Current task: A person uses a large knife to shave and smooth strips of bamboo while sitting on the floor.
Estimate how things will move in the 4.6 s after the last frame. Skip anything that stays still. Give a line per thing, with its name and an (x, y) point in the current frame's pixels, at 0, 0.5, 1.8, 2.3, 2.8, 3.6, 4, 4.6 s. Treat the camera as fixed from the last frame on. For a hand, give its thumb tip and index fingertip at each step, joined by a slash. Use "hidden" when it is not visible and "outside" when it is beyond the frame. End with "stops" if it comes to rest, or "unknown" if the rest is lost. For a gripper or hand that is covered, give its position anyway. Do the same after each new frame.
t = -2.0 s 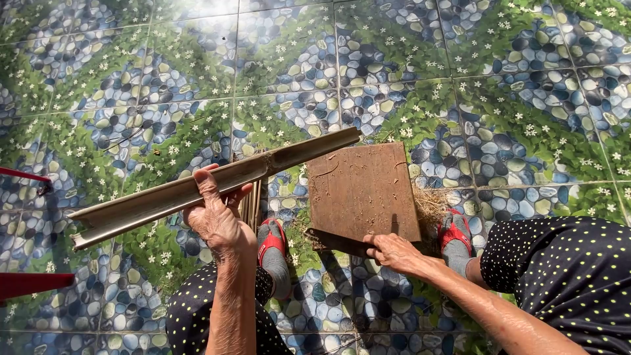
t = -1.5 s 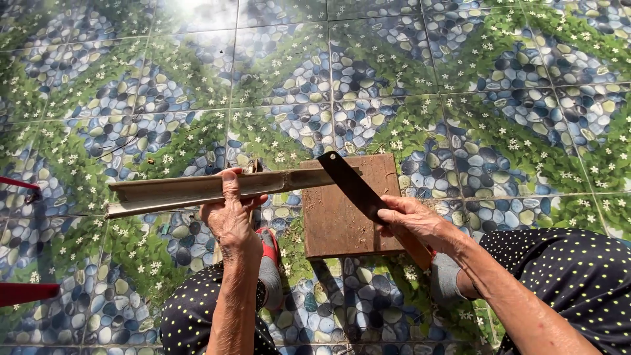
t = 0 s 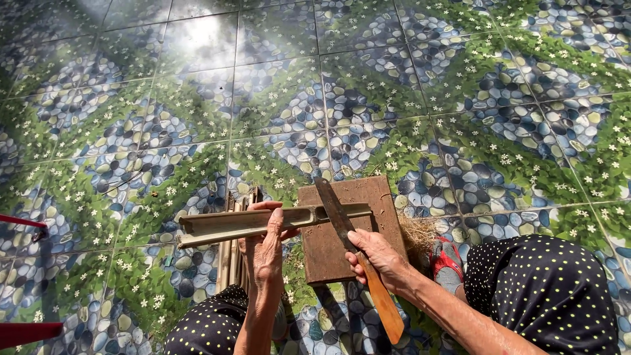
large knife with wooden handle: (356, 249) (386, 243) (356, 252) (350, 254) (356, 257) (358, 253) (368, 242) (354, 241)
left hand: (279, 209)/(280, 207) (267, 222)/(254, 204) (276, 219)/(257, 209) (276, 218)/(260, 209) (277, 220)/(263, 211) (280, 218)/(262, 207) (285, 218)/(269, 205) (258, 230)/(246, 216)
right hand: (346, 234)/(353, 243) (380, 230)/(383, 236) (346, 230)/(346, 242) (340, 237)/(345, 245) (345, 240)/(348, 247) (347, 232)/(349, 247) (355, 222)/(359, 233) (342, 224)/(353, 232)

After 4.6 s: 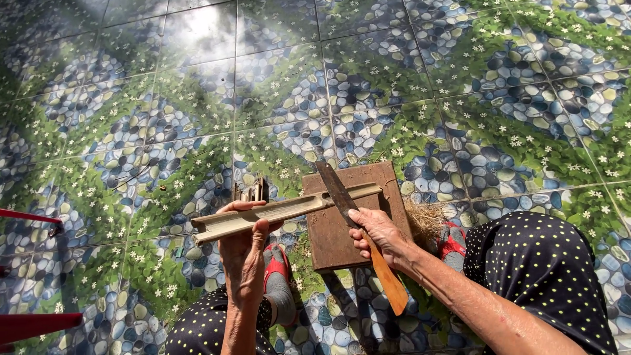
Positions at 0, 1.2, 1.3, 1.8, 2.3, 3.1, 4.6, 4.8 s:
split bamboo strip: (292, 208) (315, 215) (315, 215) (312, 214) (307, 216) (308, 216) (295, 212) (295, 212)
left hand: (261, 220)/(249, 207) (293, 226)/(283, 216) (295, 226)/(285, 213) (292, 224)/(283, 215) (292, 224)/(282, 213) (288, 226)/(277, 215) (267, 222)/(253, 209) (267, 222)/(253, 208)
right hand: (347, 212)/(359, 220) (384, 244)/(372, 221) (368, 240)/(356, 228) (373, 243)/(357, 226) (373, 244)/(357, 224) (375, 246)/(357, 225) (355, 217)/(357, 232) (355, 220)/(357, 235)

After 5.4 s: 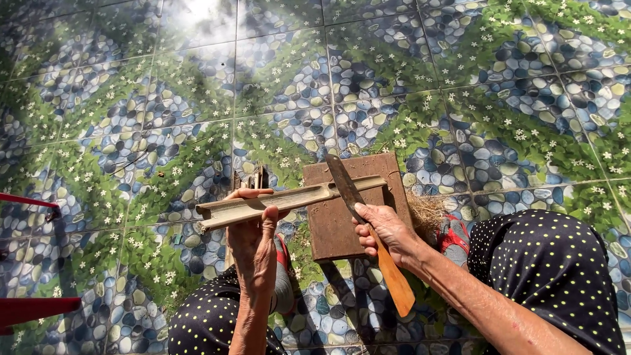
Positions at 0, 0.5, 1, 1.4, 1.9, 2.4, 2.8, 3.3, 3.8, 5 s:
large knife with wooden handle: (366, 224) (367, 225) (360, 226) (364, 227) (367, 218) (353, 216) (356, 215) (357, 215) (358, 216) (377, 208)
left hand: (270, 208)/(257, 196) (270, 206)/(255, 196) (269, 205)/(256, 194) (270, 204)/(257, 194) (270, 200)/(255, 190) (269, 195)/(252, 182) (283, 197)/(267, 186) (279, 199)/(265, 189) (272, 197)/(255, 185) (271, 199)/(263, 186)
right hand: (354, 206)/(356, 221) (354, 206)/(357, 221) (347, 209)/(350, 227) (351, 208)/(354, 224) (353, 206)/(352, 201) (355, 227)/(342, 200) (342, 225)/(359, 210) (360, 229)/(357, 200) (353, 241)/(360, 223) (374, 222)/(381, 211)

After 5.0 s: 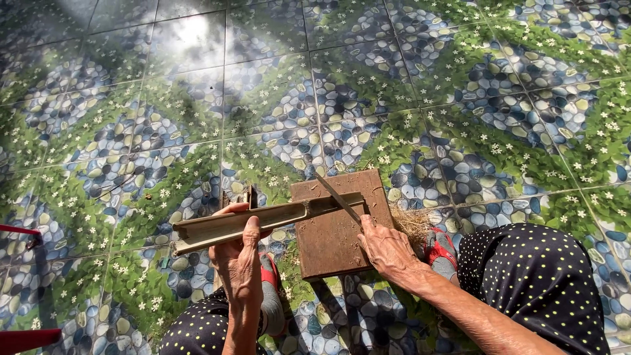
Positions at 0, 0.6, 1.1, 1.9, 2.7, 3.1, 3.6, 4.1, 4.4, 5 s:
split bamboo strip: (276, 216) (288, 229) (332, 213) (332, 206) (373, 188) (352, 199) (278, 199) (273, 205) (274, 208) (279, 211)
large knife with wooden handle: (361, 223) (362, 229) (368, 216) (365, 221) (393, 202) (380, 209) (394, 199) (383, 221) (371, 221) (358, 230)
left hand: (254, 220)/(245, 208) (249, 211)/(246, 207) (307, 206)/(304, 196) (325, 192)/(329, 197) (376, 243)/(382, 201) (369, 229)/(360, 215) (257, 194)/(259, 187) (251, 203)/(248, 198) (256, 208)/(246, 203) (263, 210)/(255, 209)
right hand: (359, 236)/(365, 225) (357, 252)/(350, 241) (352, 241)/(358, 236) (331, 238)/(339, 234) (379, 187)/(372, 198) (359, 196)/(367, 210) (383, 190)/(384, 186) (379, 211)/(377, 213) (364, 213)/(363, 219) (349, 219)/(348, 231)

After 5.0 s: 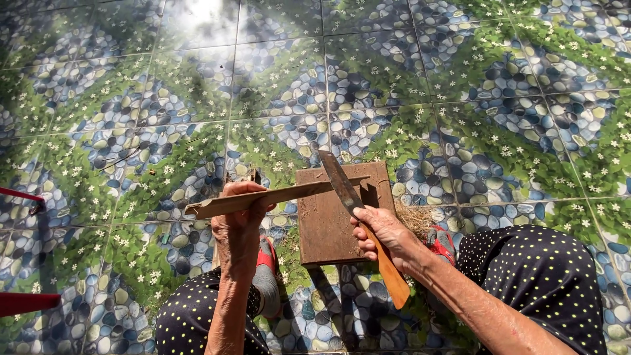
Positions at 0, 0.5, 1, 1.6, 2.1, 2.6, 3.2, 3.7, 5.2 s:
split bamboo strip: (284, 194) (284, 197) (284, 193) (282, 192) (264, 199) (268, 192) (271, 190) (271, 193) (261, 194)
large knife with wooden handle: (361, 220) (342, 231) (339, 230) (373, 218) (374, 225) (361, 223) (358, 222) (353, 230) (380, 216)
left hand: (268, 191)/(260, 190) (267, 200)/(262, 196) (266, 200)/(260, 194) (277, 202)/(266, 185) (253, 192)/(241, 195) (260, 192)/(251, 192) (258, 194)/(254, 189) (259, 197)/(250, 188) (254, 187)/(246, 189)
right hand: (353, 209)/(350, 220) (333, 226)/(336, 242) (328, 219)/(331, 237) (363, 206)/(362, 210) (369, 216)/(364, 215) (355, 215)/(353, 216) (353, 214)/(349, 220) (347, 220)/(345, 227) (384, 229)/(387, 227)

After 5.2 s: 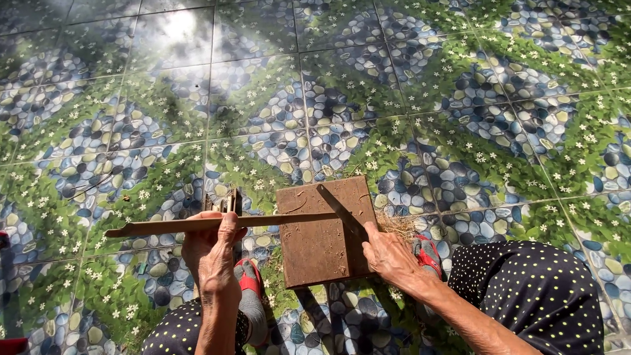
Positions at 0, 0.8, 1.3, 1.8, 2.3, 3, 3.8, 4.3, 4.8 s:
split bamboo strip: (239, 222) (240, 228) (244, 225) (251, 215) (250, 237) (268, 233) stops
large knife with wooden handle: (363, 234) (354, 237) (365, 237) (374, 229) (360, 243) (330, 257) (331, 256) (337, 259) (346, 271)
left hand: (231, 215)/(222, 217) (238, 213)/(223, 220) (244, 220)/(232, 211) (254, 211)/(252, 207) (230, 227)/(228, 226) (248, 226)/(246, 227) (248, 229)/(245, 232) (247, 228)/(243, 232) (241, 234)/(239, 237)
right hand: (368, 246)/(370, 245) (342, 240)/(356, 238) (361, 239)/(360, 222) (365, 221)/(368, 214) (350, 229)/(350, 234) (314, 240)/(316, 255) (317, 239)/(317, 254) (324, 245)/(322, 257) (332, 255)/(338, 271)

